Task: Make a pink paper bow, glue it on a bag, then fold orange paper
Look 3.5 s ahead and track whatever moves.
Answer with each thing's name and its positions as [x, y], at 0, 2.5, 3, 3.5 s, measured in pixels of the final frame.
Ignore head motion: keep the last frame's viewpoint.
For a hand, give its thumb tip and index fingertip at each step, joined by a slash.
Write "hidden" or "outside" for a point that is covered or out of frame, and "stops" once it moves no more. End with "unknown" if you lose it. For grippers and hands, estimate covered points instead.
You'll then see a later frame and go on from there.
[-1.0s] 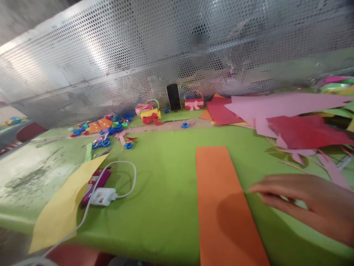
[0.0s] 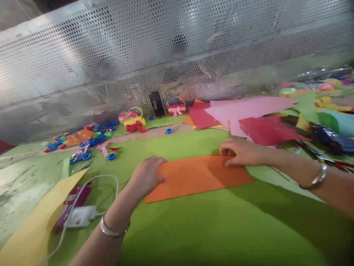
orange paper sheet: [197, 177] [209, 197] stops
left hand: [161, 172]/[166, 162] [157, 209]/[157, 216] [157, 209]/[157, 217] [161, 220]/[171, 217]

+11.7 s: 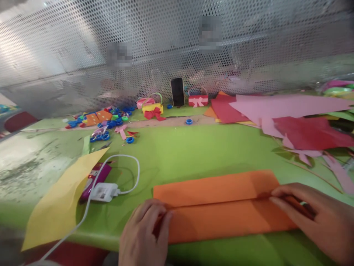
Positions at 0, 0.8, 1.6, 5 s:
orange paper sheet: [219, 205] [217, 204] [216, 203] [230, 207]
left hand: [167, 209]/[166, 215] [168, 210]/[165, 211] [167, 210]/[163, 211] [231, 254]/[228, 215]

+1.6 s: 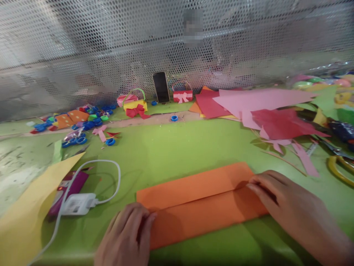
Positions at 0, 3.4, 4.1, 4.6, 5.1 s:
orange paper sheet: [200, 201] [215, 203] [211, 204] [210, 204] [207, 208]
left hand: [151, 216]/[148, 218] [216, 249]/[212, 212] outside/[157, 226] outside/[159, 229] [153, 235]/[168, 224]

